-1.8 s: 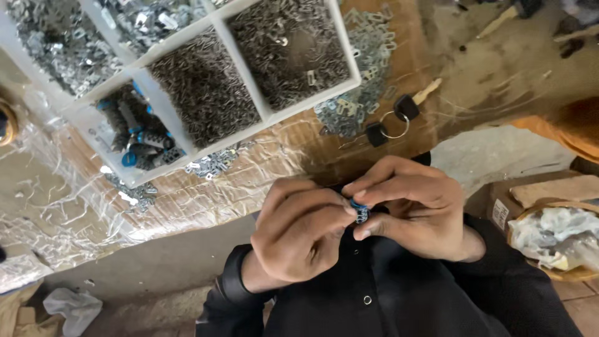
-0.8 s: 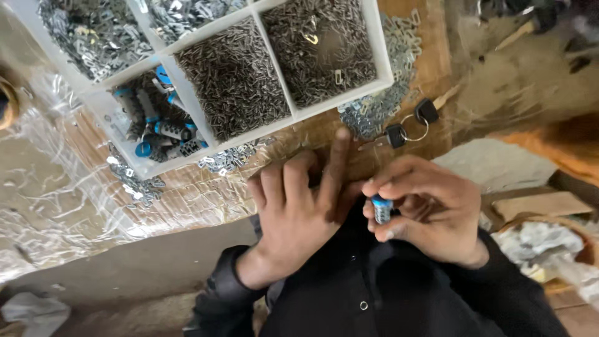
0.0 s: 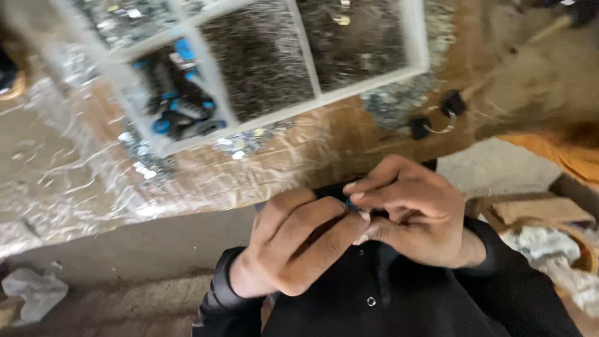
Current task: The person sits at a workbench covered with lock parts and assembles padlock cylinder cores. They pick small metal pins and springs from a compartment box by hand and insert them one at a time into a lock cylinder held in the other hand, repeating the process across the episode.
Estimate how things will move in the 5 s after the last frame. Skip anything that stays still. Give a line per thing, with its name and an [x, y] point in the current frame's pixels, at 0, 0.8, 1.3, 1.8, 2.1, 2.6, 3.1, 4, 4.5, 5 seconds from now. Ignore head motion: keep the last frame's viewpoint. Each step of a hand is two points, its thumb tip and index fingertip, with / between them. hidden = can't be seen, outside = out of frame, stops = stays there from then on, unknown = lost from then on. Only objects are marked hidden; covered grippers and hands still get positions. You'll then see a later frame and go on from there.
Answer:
lock cylinder core with blue cap: [355, 206] [358, 222] [360, 214] [343, 225] [355, 228] [361, 222] [350, 210] [325, 214] [335, 215] [373, 203]
left hand: [353, 233]/[349, 220] [306, 190]/[274, 155] [280, 206]/[274, 210] [335, 238]/[328, 228] [339, 234]/[342, 237] [319, 180]/[311, 164] [308, 224]/[307, 228] [239, 183]/[182, 162] [283, 226]/[276, 228] [360, 217]/[362, 215]
right hand: [359, 236]/[354, 212] [362, 238]/[355, 208] [364, 233]/[358, 197] [354, 240]/[345, 208] [362, 242]/[354, 210] [366, 236]/[359, 203] [355, 226]/[353, 195] [330, 233]/[317, 198] [342, 233]/[336, 200] [375, 221]/[374, 188]

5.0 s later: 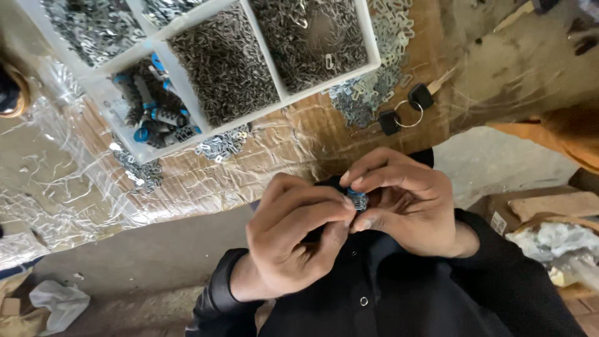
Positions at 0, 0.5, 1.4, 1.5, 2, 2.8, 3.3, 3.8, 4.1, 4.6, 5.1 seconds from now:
lock cylinder core with blue cap: [358, 199] [346, 214] [378, 203] [362, 197] [330, 218] [294, 208] hidden hidden hidden hidden hidden
left hand: [342, 213]/[341, 211] [341, 224]/[331, 191] [324, 195]/[335, 176] [298, 189]/[298, 187] [331, 224]/[318, 183] [288, 188]/[283, 170] [269, 152]/[270, 136] [129, 78]/[110, 57] [151, 110]/[137, 80] [143, 120]/[133, 100] [228, 90]/[220, 75]
right hand: [361, 218]/[358, 185] [353, 237]/[351, 207] [380, 224]/[378, 183] [364, 220]/[361, 177] [337, 240]/[326, 213] [302, 211]/[291, 197] [360, 254]/[374, 231] [346, 183]/[356, 173] [240, 167]/[234, 141] [189, 64]/[176, 26] outside

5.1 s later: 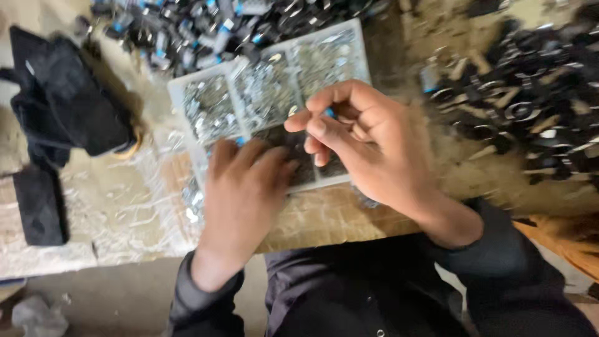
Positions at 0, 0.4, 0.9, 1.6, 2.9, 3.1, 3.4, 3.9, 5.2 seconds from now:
lock cylinder core with blue cap: [328, 116] [319, 143] [312, 137] [303, 154] [308, 147] [309, 158] [308, 164] [311, 142] [308, 164]
left hand: [282, 173]/[281, 164] [294, 159]/[287, 152] [297, 157]/[289, 151] [288, 165]/[276, 156] [293, 166]/[277, 156] [287, 165]/[273, 157] [288, 168]/[272, 163] [297, 154]/[289, 152] [293, 171]/[269, 167]
right hand: [308, 120]/[301, 105] [317, 140]/[311, 133] [319, 138]/[305, 123] [305, 157]/[306, 135] [313, 154]/[312, 128] [310, 161]/[317, 142] [310, 170]/[318, 153] [318, 152]/[319, 128] [309, 173]/[316, 155]

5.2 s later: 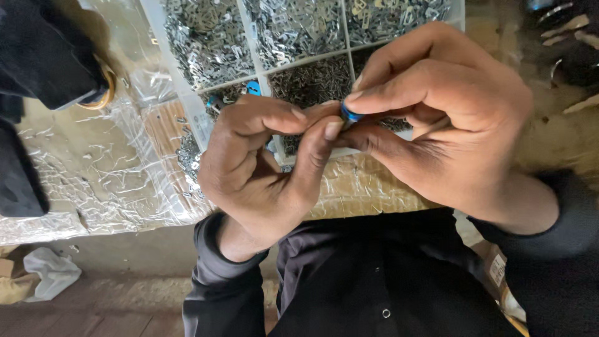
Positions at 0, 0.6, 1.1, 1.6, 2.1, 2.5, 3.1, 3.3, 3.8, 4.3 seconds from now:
lock cylinder core with blue cap: [348, 114] [355, 89] [350, 111] [357, 116] [362, 84] [354, 110] [357, 122] [352, 117] [356, 102] [358, 93]
left hand: [329, 126]/[295, 119] [337, 109]/[333, 89] [320, 122]/[287, 116] [332, 133]/[298, 137] [331, 100]/[317, 87] [326, 117]/[286, 89] [329, 126]/[287, 114] [344, 125]/[300, 102] [329, 119]/[303, 102] [324, 108]/[312, 95]
right hand: [348, 127]/[363, 101] [356, 104]/[370, 57] [351, 123]/[368, 94] [345, 127]/[372, 110] [361, 94]/[377, 55] [353, 120]/[371, 90] [345, 128]/[370, 104] [347, 125]/[372, 95] [359, 114]/[372, 74] [357, 106]/[363, 72]

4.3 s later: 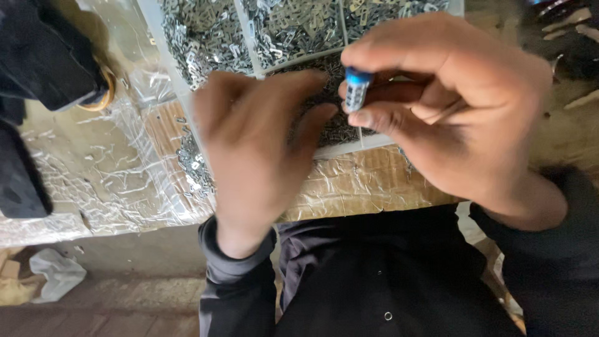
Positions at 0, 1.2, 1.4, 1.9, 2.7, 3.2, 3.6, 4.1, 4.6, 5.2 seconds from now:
lock cylinder core with blue cap: [356, 90] [428, 228] [406, 227] [576, 212] [474, 224] [359, 242] [322, 246] [329, 258] [390, 247] [362, 274]
pair of black-headed keys on a ring: hidden outside [483, 120] [529, 165] [485, 165] stops
left hand: [322, 106]/[310, 93] outside [389, 124]/[425, 113] [448, 184]/[465, 180] [364, 208]/[371, 195] [266, 195]/[239, 170] [267, 200]/[230, 170] [274, 231]/[266, 230] [292, 215]/[301, 208] [360, 262]/[356, 255]
right hand: [355, 103]/[360, 68] [421, 241]/[435, 222] [400, 243]/[413, 222] [538, 227]/outside [458, 242]/[492, 215] [359, 254]/[354, 230] [327, 264]/[320, 238] [334, 271]/[328, 252] [389, 263]/[391, 238] [369, 280]/[358, 262]

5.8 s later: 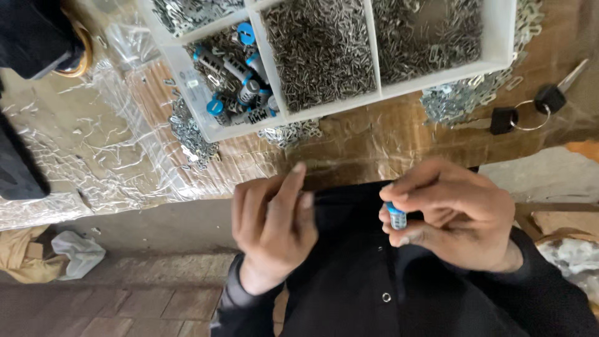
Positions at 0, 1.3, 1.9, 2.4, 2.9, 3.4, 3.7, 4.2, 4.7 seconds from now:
lock cylinder core with blue cap: [397, 216] [395, 223] [465, 215] [427, 217] [432, 210] [417, 212] [406, 215] [379, 214] [398, 211]
left hand: [321, 182]/[306, 152] [385, 229]/[398, 224] [379, 179]/[370, 144] [371, 180]/[383, 174] [363, 167]/[373, 164] [357, 216]/[357, 213] [401, 216]/[402, 218] [345, 192]/[327, 167] [388, 213]/[392, 215]
right hand: [402, 228]/[396, 196] [400, 235]/[395, 210] [462, 229]/[471, 196] [431, 233]/[434, 207] [431, 226]/[439, 194] [418, 229]/[422, 193] [416, 226]/[410, 195] [385, 223]/[378, 194] [409, 223]/[405, 193]

